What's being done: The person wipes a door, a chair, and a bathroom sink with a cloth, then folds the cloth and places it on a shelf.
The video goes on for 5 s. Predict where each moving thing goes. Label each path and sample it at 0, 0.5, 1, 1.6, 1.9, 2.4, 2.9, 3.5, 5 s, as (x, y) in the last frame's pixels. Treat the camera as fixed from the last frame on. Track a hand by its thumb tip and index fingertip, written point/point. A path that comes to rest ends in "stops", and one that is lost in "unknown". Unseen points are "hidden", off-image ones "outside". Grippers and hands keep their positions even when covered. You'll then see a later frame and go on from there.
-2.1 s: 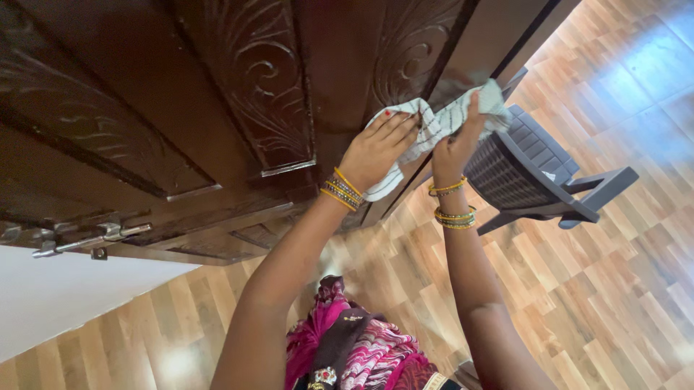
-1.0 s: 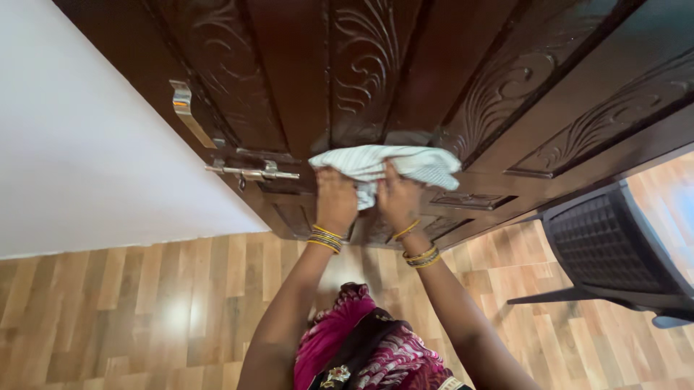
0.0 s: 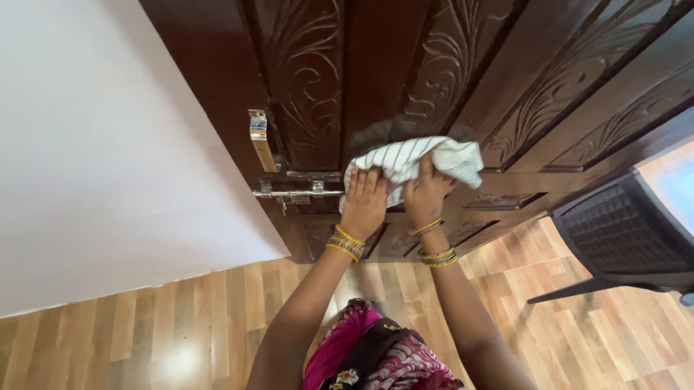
white striped cloth: (410, 160) (353, 67) (404, 60) (449, 100) (480, 86) (454, 128) (595, 73) (557, 142) (461, 122)
left hand: (387, 195)/(384, 178) (306, 116)/(279, 89) (367, 86)/(340, 47) (440, 127)/(428, 94) (461, 112)/(460, 86) (445, 147)/(444, 128) (589, 108)/(608, 78) (598, 154)/(632, 139) (441, 150)/(431, 126)
right hand: (409, 179)/(421, 149) (341, 96)/(344, 52) (393, 87)/(403, 48) (463, 117)/(484, 91) (490, 100)/(516, 76) (464, 139)/(486, 116) (587, 99)/(639, 67) (581, 149)/(616, 146) (471, 141)/(498, 113)

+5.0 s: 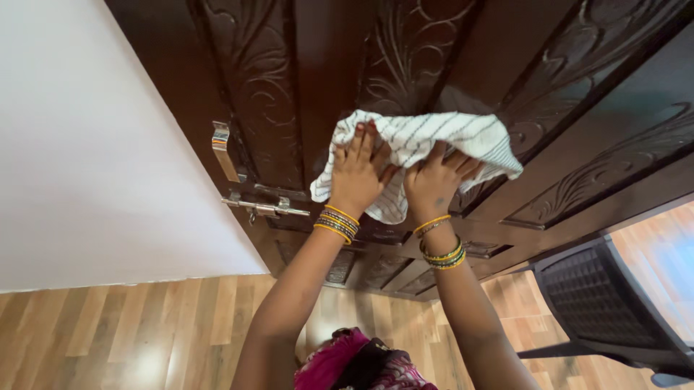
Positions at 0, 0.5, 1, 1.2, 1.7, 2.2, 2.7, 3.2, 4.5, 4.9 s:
white striped cloth: (412, 143) (388, 121) (334, 65) (300, 100) (288, 154) (365, 124) (413, 175) (478, 146) (551, 215) (514, 234)
left hand: (394, 168)/(386, 145) (380, 133)/(362, 97) (321, 89)/(291, 51) (296, 137)/(266, 113) (274, 169)/(258, 168) (354, 164)/(339, 134) (397, 196)/(388, 185) (468, 171)/(470, 155) (550, 230)/(589, 213) (534, 257)/(570, 244)
right hand: (420, 160)/(443, 136) (392, 154)/(415, 128) (340, 83)/(367, 57) (302, 117)/(313, 100) (298, 170)/(303, 156) (361, 149)/(385, 125) (425, 193)/(439, 177) (487, 162)/(517, 135) (567, 221)/(604, 195) (537, 252)/(572, 238)

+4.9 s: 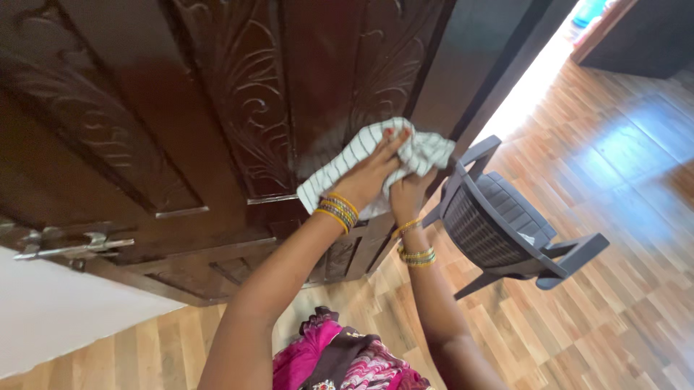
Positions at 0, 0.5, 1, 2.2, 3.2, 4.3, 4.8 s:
white striped cloth: (374, 154) (330, 144) (284, 182) (74, 151) (208, 192) (332, 125) (360, 144)
left hand: (386, 168)/(410, 150) (316, 164)/(324, 146) (267, 198)/(270, 182) (71, 178)/(48, 159) (211, 211)/(183, 190) (324, 145)/(324, 120) (344, 160)/(341, 145)
right hand: (401, 168)/(424, 149) (336, 158)/(370, 136) (290, 191)/(302, 167) (84, 177)/(78, 165) (222, 207)/(220, 196) (337, 141)/(340, 130) (368, 159)/(385, 141)

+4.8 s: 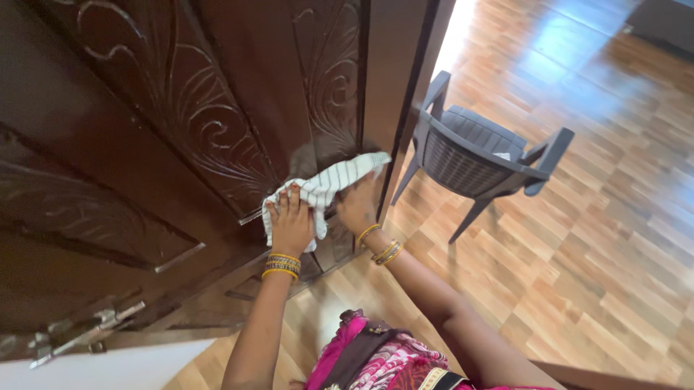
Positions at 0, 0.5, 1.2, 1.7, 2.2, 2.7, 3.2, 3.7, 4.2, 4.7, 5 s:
white striped cloth: (321, 187) (373, 162) (402, 183) (411, 201) (416, 227) (395, 261) (378, 232) (403, 291) (409, 255) (395, 286) (377, 261)
left hand: (311, 212)/(302, 196) (367, 182)/(359, 163) (402, 203)/(397, 190) (429, 224)/(415, 211) (432, 242)/(420, 222) (407, 281)/(381, 269) (397, 243)/(370, 236) (418, 303)/(393, 296) (437, 248)/(404, 251) (413, 298)/(387, 287) (402, 288)/(375, 272)
right hand: (336, 198)/(347, 173) (389, 175)/(407, 149) (396, 192)/(397, 173) (415, 197)/(421, 172) (426, 237)/(420, 194) (405, 276)/(403, 234) (387, 233)/(393, 193) (406, 291)/(400, 264) (418, 253)/(407, 210) (404, 282)/(399, 242) (389, 250)/(382, 215)

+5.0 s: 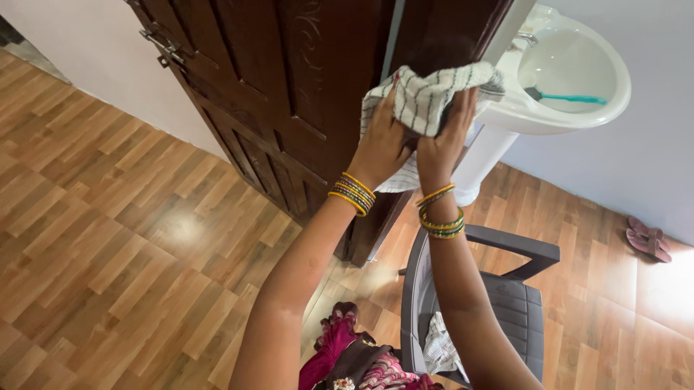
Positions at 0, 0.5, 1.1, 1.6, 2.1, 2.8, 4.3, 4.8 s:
white striped cloth: (421, 104) (397, 179) (421, 159) (450, 112) (416, 181) (439, 176) (463, 132) (436, 173)
left hand: (408, 141)/(412, 95) (391, 199)/(392, 168) (411, 181)/(417, 147) (437, 156)/(436, 113) (400, 210)/(403, 178) (427, 206)/(429, 174) (446, 173)/(451, 133) (437, 196)/(432, 165)
right hand: (434, 122)/(465, 84) (395, 189)/(428, 172) (420, 166)/(460, 153) (463, 114)/(503, 83) (415, 181)/(450, 159) (444, 173)/(477, 155) (456, 140)/(508, 122) (436, 174)/(459, 161)

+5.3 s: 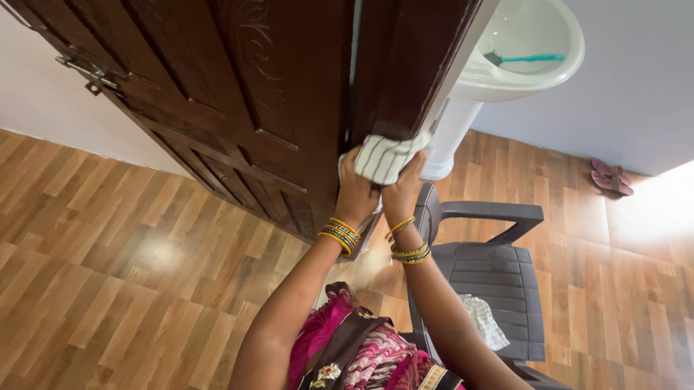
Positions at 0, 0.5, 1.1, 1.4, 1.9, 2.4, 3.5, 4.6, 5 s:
white striped cloth: (384, 159) (381, 163) (362, 193) (370, 165) (357, 229) outside outside outside outside
left hand: (376, 184)/(377, 149) (383, 189)/(377, 153) (376, 205)/(364, 173) (394, 179)/(351, 140) (367, 244)/(358, 223) outside outside outside outside
right hand: (391, 164)/(424, 146) (384, 165)/(397, 148) (360, 194)/(379, 171) (373, 174)/(393, 153) (359, 235)/(361, 218) outside outside outside outside

